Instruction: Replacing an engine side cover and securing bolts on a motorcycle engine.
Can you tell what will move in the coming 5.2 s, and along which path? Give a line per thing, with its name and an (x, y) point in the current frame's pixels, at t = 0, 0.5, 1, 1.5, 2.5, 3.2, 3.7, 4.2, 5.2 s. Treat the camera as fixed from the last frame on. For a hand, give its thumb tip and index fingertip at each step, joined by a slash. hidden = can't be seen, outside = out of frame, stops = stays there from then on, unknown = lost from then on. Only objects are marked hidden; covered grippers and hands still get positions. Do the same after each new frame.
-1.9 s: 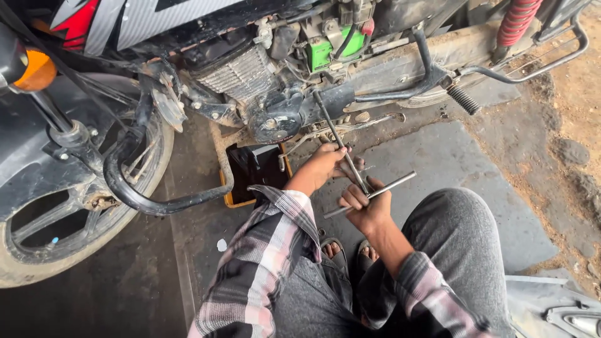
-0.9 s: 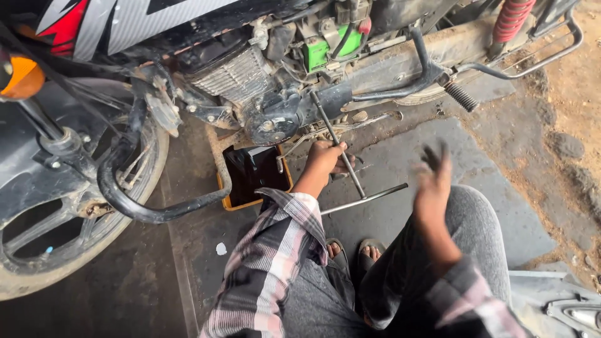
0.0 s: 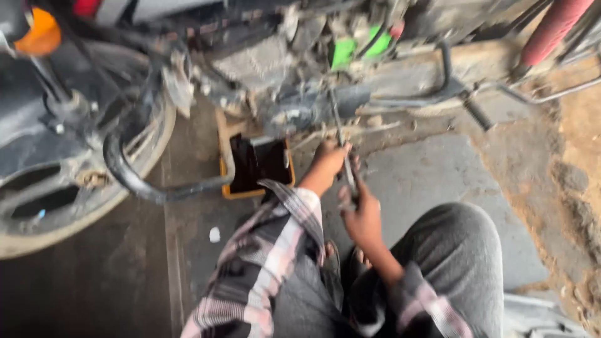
metal T-handle socket wrench: (347, 164) (346, 158) (346, 161) (349, 155) (354, 150) (357, 148) (354, 149) (357, 152) (350, 156)
left hand: (350, 145)/(352, 148) (347, 145)/(347, 146) (348, 145)/(348, 147) (353, 138)/(352, 140) (346, 127)/(350, 126) (353, 128)/(356, 127) (351, 132)/(353, 131) (352, 129)/(353, 130) (346, 130)/(349, 129)
right hand: (351, 195)/(359, 184) (380, 198)/(398, 169) (400, 179)/(381, 173) (352, 188)/(353, 180) (382, 168)/(358, 172) (380, 162)/(356, 169) (356, 207)/(375, 154) (392, 166)/(366, 174) (348, 186)/(363, 167)

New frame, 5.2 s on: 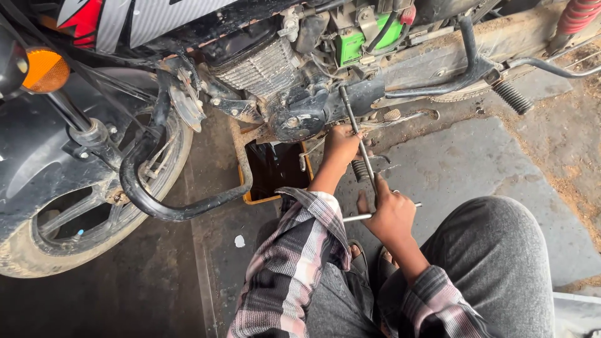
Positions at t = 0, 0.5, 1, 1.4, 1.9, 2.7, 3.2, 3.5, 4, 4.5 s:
metal T-handle socket wrench: (366, 161) (369, 159) (373, 162) (375, 164) (385, 174) (366, 179) (368, 176) (367, 175) (376, 179) (368, 180)
left hand: (362, 134)/(365, 133) (361, 134)/(362, 130) (365, 132)/(366, 131) (369, 138)/(372, 139) (384, 162)/(397, 165) (359, 164)/(366, 165) (364, 166)/(368, 168) (365, 166)/(367, 168) (372, 176)/(376, 180) (368, 172)/(370, 174)
right hand: (363, 195)/(379, 174) (366, 192)/(378, 177) (401, 182)/(377, 182) (383, 192)/(383, 175) (383, 207)/(394, 191) (376, 197)/(374, 176) (374, 197)/(376, 178) (374, 196)/(375, 177) (389, 186)/(374, 188) (395, 188)/(400, 184)

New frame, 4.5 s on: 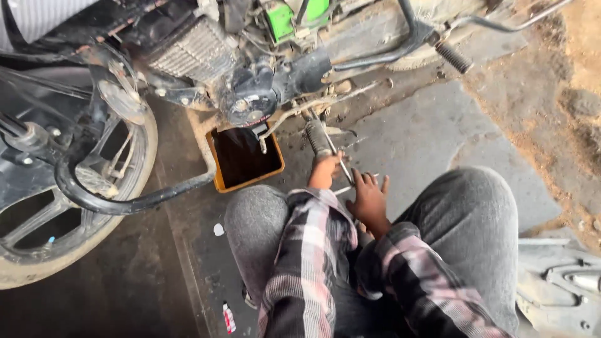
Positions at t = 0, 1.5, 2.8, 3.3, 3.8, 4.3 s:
metal T-handle socket wrench: (340, 161) (360, 171) (361, 177) (360, 174) (344, 173) (354, 190)
left hand: (340, 153)/(343, 155) (352, 162)/(352, 160) (344, 167)/(341, 161) (327, 174)/(325, 166) (338, 172)/(336, 164) (344, 172)/(341, 164)
right hand: (366, 166)/(371, 161) (402, 177)/(390, 175) (382, 178)/(379, 178) (361, 187)/(370, 172) (374, 175)/(393, 150) (357, 195)/(363, 185)

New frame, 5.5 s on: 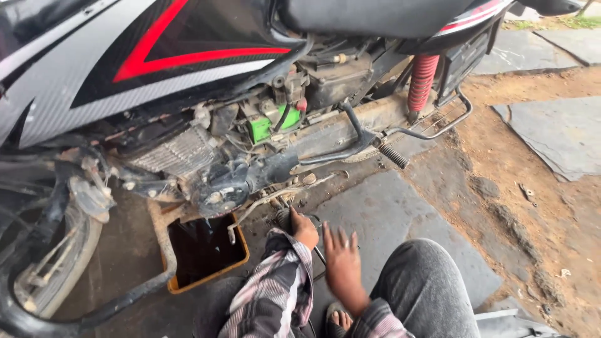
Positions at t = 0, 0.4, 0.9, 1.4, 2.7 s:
metal T-handle socket wrench: (317, 252) (311, 248) (313, 244) (316, 243) (307, 236)
left hand: (312, 230)/(307, 224) (313, 232)/(308, 226) (312, 231)/(308, 224) (313, 229)/(308, 220) (305, 217)/(302, 219)
right hand: (334, 258)/(346, 229) (312, 262)/(316, 245) (328, 241)/(321, 256) (324, 240)/(317, 250) (309, 247)/(308, 236)

